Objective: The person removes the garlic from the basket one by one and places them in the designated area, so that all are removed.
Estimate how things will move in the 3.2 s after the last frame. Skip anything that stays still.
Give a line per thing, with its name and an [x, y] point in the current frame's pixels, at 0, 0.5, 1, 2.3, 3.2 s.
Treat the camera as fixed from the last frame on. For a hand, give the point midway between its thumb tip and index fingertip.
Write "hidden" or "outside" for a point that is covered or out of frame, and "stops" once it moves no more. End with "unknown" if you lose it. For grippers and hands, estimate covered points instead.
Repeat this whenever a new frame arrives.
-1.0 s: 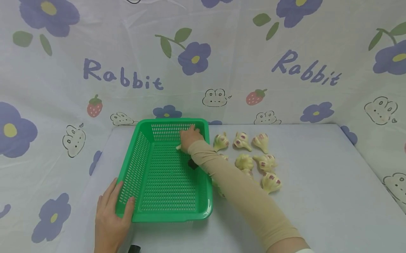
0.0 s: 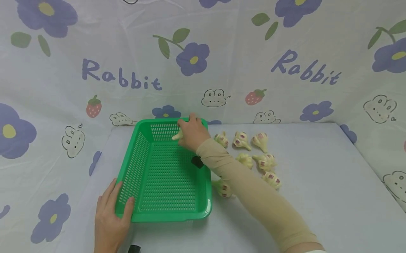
pale garlic bulb: [185, 135] [190, 138] [207, 148] [229, 208] [228, 213]
right hand: [185, 132] [191, 135] [208, 145] [229, 199] [227, 203]

